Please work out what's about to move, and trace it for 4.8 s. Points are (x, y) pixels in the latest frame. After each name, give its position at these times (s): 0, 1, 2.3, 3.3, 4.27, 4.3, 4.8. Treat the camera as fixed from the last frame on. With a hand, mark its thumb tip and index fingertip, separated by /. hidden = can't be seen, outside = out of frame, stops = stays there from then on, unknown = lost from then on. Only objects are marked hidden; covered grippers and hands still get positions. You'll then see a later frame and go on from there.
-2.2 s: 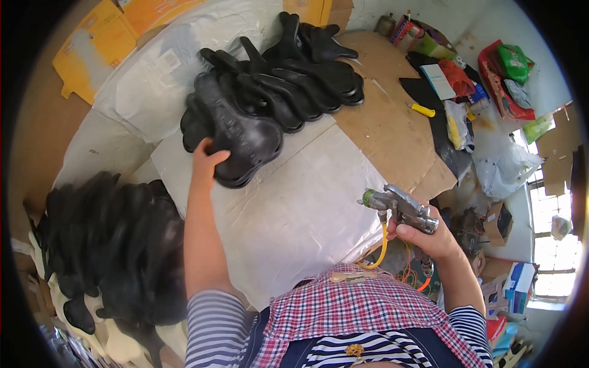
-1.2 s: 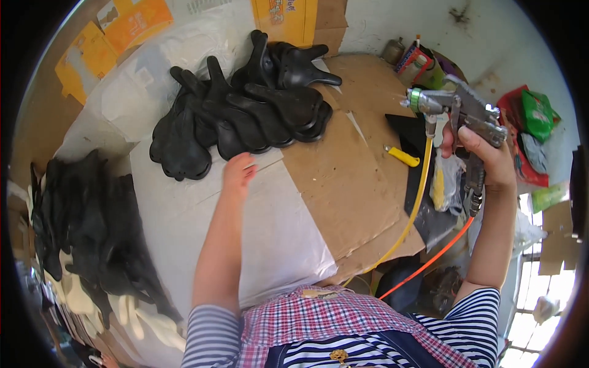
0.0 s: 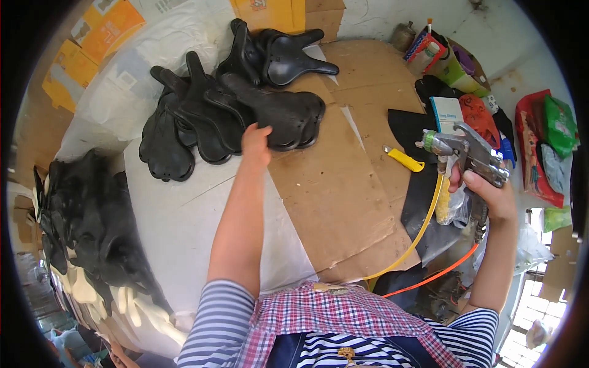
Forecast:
metal spray gun with hoses: (467, 155) (449, 165) (400, 208) (354, 204) (341, 150) (341, 141) (329, 188)
stack of black saddle covers: (278, 114) (246, 111) (220, 119) (178, 156) hidden hidden hidden
stack of black saddle covers: hidden hidden hidden hidden (207, 97) (207, 97) (189, 106)
left hand: (269, 127)/(265, 119) (250, 124)/(241, 114) (229, 131)/(219, 120) (166, 174)/(163, 154) (156, 104)/(157, 101) (145, 111)/(148, 107) (196, 114)/(187, 117)
right hand: (466, 176)/(456, 151) (445, 187)/(436, 157) (390, 237)/(384, 187) (342, 228)/(341, 191) (315, 179)/(320, 138) (319, 171)/(327, 125) (314, 213)/(318, 171)

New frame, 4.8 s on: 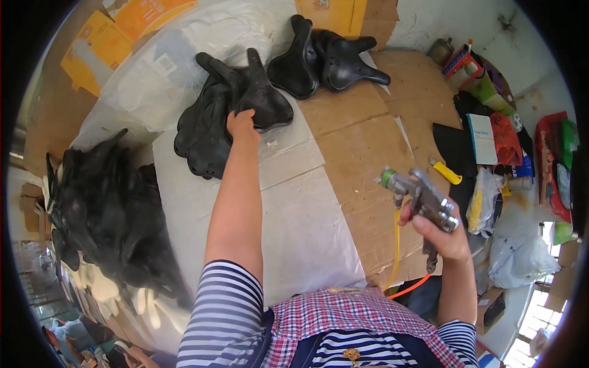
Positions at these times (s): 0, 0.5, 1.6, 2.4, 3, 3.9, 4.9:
metal spray gun with hoses: (424, 201) (383, 213) (384, 226) (336, 233) (307, 246) (274, 263) (271, 236)
stack of black saddle covers: (260, 98) (128, 180) hidden hidden hidden hidden hidden
stack of black saddle covers: (206, 147) (206, 147) (135, 190) hidden hidden hidden hidden
stack of black saddle covers: hidden hidden (197, 141) (179, 172) (98, 178) hidden hidden
stack of black saddle covers: hidden hidden hidden hidden (185, 154) (179, 153) (156, 134)
left hand: (250, 108)/(235, 109) (125, 191)/(115, 182) (142, 206)/(137, 194) (183, 165)/(183, 154) (104, 175)/(104, 168) (181, 150)/(179, 148) (161, 135)/(156, 130)
right hand: (413, 223)/(410, 184) (362, 245)/(362, 202) (362, 257)/(368, 213) (323, 259)/(326, 222) (301, 270)/(302, 231) (272, 293)/(269, 244) (265, 266)/(270, 208)

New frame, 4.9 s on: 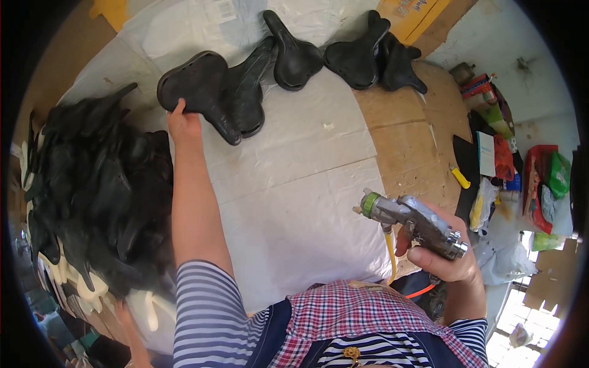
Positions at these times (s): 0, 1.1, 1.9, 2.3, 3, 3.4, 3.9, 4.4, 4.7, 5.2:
metal spray gun with hoses: (418, 224) (452, 174) (383, 183) (405, 173) (499, 187) (500, 198) (501, 197) (483, 211) (475, 215) (500, 201)
stack of black saddle covers: (201, 90) (277, 70) hidden hidden hidden hidden hidden hidden hidden hidden
black saddle cover: (294, 60) (294, 60) (294, 60) (294, 60) (252, 78) (339, 68) (333, 108) (340, 118) (306, 103) hidden
black saddle cover: (354, 59) (354, 59) (354, 59) (354, 59) (354, 59) (354, 59) (342, 65) (329, 74) (289, 75) hidden
left hand: (184, 97)/(176, 92) (228, 90)/(232, 79) (80, 146)/(84, 143) (199, 90)/(198, 92) (223, 76)/(222, 68) (332, 41)/(336, 35) (324, 74)/(323, 68) (327, 113)/(308, 99) (275, 98)/(274, 94) (335, 69)/(324, 63)
right hand: (414, 253)/(409, 198) (443, 193)/(440, 160) (376, 209)/(376, 164) (395, 201)/(395, 153) (486, 200)/(494, 172) (493, 205)/(495, 193) (498, 206)/(496, 189) (476, 220)/(476, 205) (471, 225)/(472, 208) (497, 211)/(492, 193)

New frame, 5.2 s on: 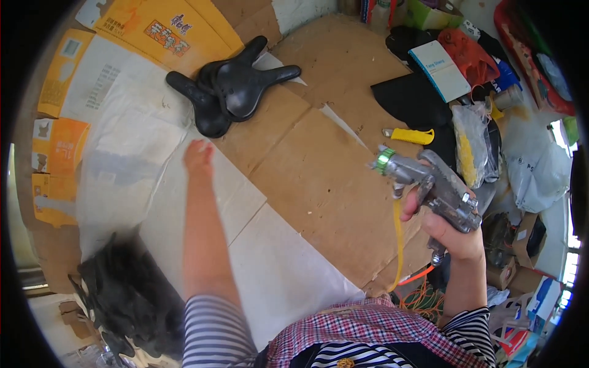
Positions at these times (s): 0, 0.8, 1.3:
metal spray gun with hoses: (436, 186) (419, 169) (431, 172)
black saddle cover: (246, 86) (159, 169) hidden
black saddle cover: hidden (216, 81) (233, 82)
left hand: (196, 143)/(191, 141) (146, 197)/(144, 192) (231, 98)/(221, 97)
right hand: (422, 221)/(415, 174) (412, 196)/(404, 144) (427, 199)/(423, 150)

